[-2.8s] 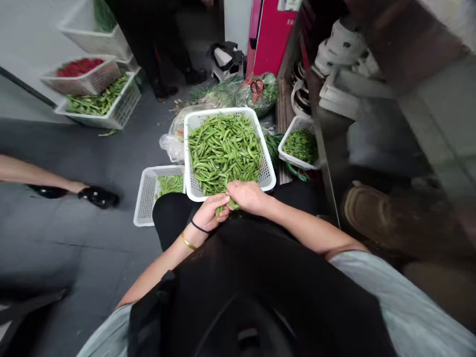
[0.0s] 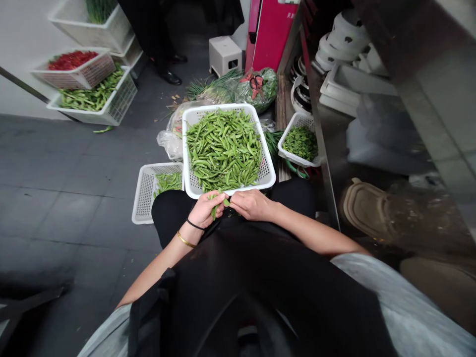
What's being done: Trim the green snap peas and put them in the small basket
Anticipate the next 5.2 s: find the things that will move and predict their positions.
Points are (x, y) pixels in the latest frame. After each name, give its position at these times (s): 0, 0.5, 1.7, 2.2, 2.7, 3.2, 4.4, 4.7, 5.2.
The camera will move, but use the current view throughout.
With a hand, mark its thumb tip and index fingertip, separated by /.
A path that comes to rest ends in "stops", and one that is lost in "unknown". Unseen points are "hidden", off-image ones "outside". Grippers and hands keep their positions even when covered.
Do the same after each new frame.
handful of green snap peas: (214, 210) (215, 214) (214, 200) (194, 201) (204, 204) (211, 215) (209, 203) (201, 205) (205, 208)
green snap pea pod: hidden hidden hidden hidden (226, 177) (221, 211) (219, 205) hidden hidden
left hand: (228, 196)/(226, 199) (228, 205)/(232, 204) (216, 181)/(216, 188) (193, 185)/(196, 182) (215, 188)/(217, 186) (226, 203)/(229, 207) (221, 195)/(221, 201) (205, 193)/(209, 191) (220, 193)/(218, 194)
right hand: (229, 207)/(232, 208) (254, 187)/(257, 189) (222, 184)/(227, 188) (238, 184)/(244, 187) (229, 184)/(233, 187) (226, 197)/(229, 200) (238, 199)/(239, 202) (241, 188)/(251, 192) (236, 181)/(239, 182)

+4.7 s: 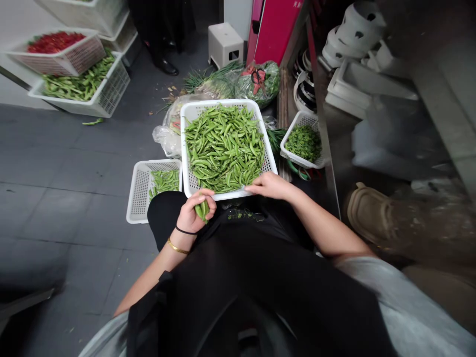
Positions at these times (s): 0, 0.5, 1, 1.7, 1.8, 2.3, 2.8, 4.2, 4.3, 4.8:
handful of green snap peas: (202, 210) (206, 214) (214, 218) (213, 224) (215, 224) (225, 216) (189, 197) (219, 219) (220, 218) (210, 204)
green snap pea pod: hidden hidden (226, 205) (225, 215) (225, 218) hidden hidden hidden hidden hidden
left hand: (206, 198)/(211, 195) (222, 197)/(219, 197) (225, 200)/(221, 205) (227, 213)/(226, 216) (231, 215)/(229, 218) (237, 207)/(233, 208) (186, 181)/(190, 186) (231, 210)/(233, 213) (228, 202)/(227, 210) (227, 201)/(225, 199)
right hand: (244, 191)/(253, 195) (238, 182)/(240, 184) (232, 208)/(235, 210) (241, 209)/(238, 196) (237, 211)/(238, 210) (237, 204)/(241, 214) (258, 211)/(260, 206) (228, 205)/(232, 208) (229, 199)/(232, 202) (232, 205)/(233, 203)

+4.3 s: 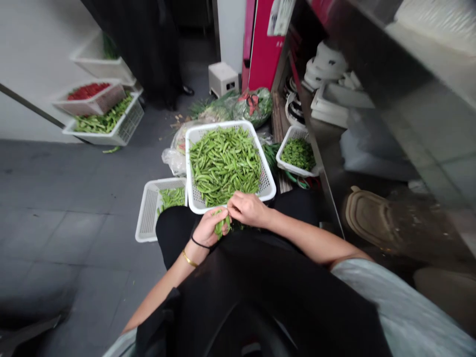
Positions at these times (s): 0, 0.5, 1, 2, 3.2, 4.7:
handful of green snap peas: (221, 225) (212, 213) (224, 226) (212, 221) (220, 234) (221, 218)
left hand: (228, 210)/(228, 218) (226, 209)/(225, 208) (238, 219)/(235, 222) (223, 205)/(226, 206) (230, 224)/(234, 228) (227, 205)/(229, 203)
right hand: (229, 207)/(232, 210) (232, 213)/(233, 211) (230, 214)/(239, 221) (234, 185)/(235, 185) (234, 221)/(238, 217) (237, 206)/(241, 209)

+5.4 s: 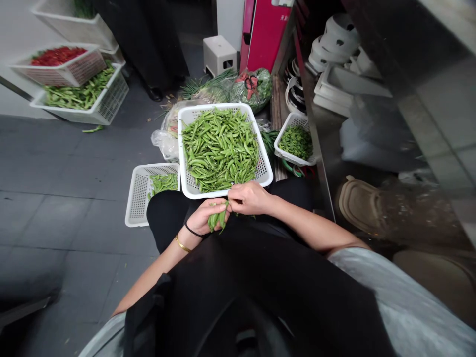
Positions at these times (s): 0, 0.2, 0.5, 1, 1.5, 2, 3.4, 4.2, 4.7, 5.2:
handful of green snap peas: (216, 219) (209, 209) (207, 203) (219, 213) (152, 192) hidden hidden hidden hidden hidden
green snap pea pod: (224, 213) (219, 201) (221, 199) hidden hidden hidden hidden hidden hidden hidden
left hand: (228, 206)/(230, 211) (217, 195)/(218, 196) (218, 196)/(217, 194) (230, 219)/(231, 217) (156, 176)/(156, 179) (131, 178)/(128, 182) (228, 199)/(227, 201) (232, 208)/(226, 212) (234, 205)/(235, 210) (232, 189)/(234, 195)
right hand: (231, 201)/(236, 206) (241, 192)/(244, 198) (234, 199)/(233, 194) (225, 208)/(232, 212) (248, 202)/(247, 202) (217, 188)/(222, 183) (226, 189)/(228, 193) (226, 194)/(229, 201) (228, 197)/(234, 203) (228, 183)/(231, 190)

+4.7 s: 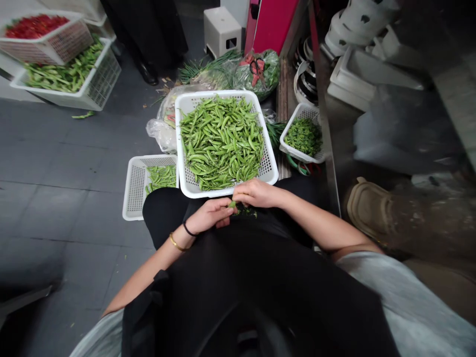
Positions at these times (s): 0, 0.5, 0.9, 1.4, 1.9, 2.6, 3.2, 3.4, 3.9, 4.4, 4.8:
green snap pea pod: (232, 204) (230, 205) (232, 208) (224, 195) (189, 188) hidden hidden hidden hidden hidden hidden
green snap pea pod: hidden hidden hidden hidden hidden hidden (219, 196) (224, 209) (220, 200) (227, 204) hidden
left hand: (238, 210)/(237, 214) (235, 192)/(237, 198) (235, 210)/(237, 215) (227, 199)/(229, 206) (180, 178)/(185, 181) (212, 186)/(215, 196) (219, 190)/(223, 193) (225, 202)/(227, 205) (217, 195)/(219, 199) (228, 211)/(225, 210) (202, 195)/(203, 202)
right hand: (230, 199)/(236, 205) (231, 185)/(234, 192) (233, 206)/(234, 211) (225, 196)/(229, 198) (253, 199)/(254, 202) (229, 167)/(230, 169) (227, 207)/(224, 203) (233, 198)/(230, 196) (242, 191)/(243, 198) (228, 199)/(231, 206) (252, 208)/(252, 208)

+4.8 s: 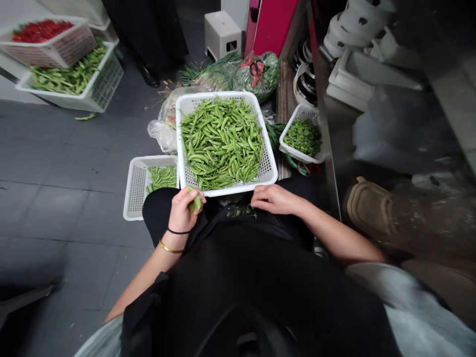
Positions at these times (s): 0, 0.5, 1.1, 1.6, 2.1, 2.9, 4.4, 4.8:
green snap pea pod: hidden hidden (227, 207) (216, 200) (224, 205) hidden hidden hidden
handful of green snap peas: (195, 203) (198, 195) (210, 204) (197, 200) (204, 207) (199, 199) (213, 218) (213, 221)
left hand: (200, 193)/(201, 201) (210, 193)/(212, 197) (228, 207)/(228, 206) (216, 198)/(209, 199) (224, 209)/(218, 209) (198, 190)/(204, 189) (223, 216)/(228, 213) (228, 218)/(226, 215)
right hand: (251, 207)/(251, 207) (224, 176)/(224, 176) (234, 198)/(233, 198) (252, 186)/(252, 190) (229, 202)/(233, 207) (253, 186)/(252, 184) (249, 199)/(250, 199) (229, 215)/(236, 218)

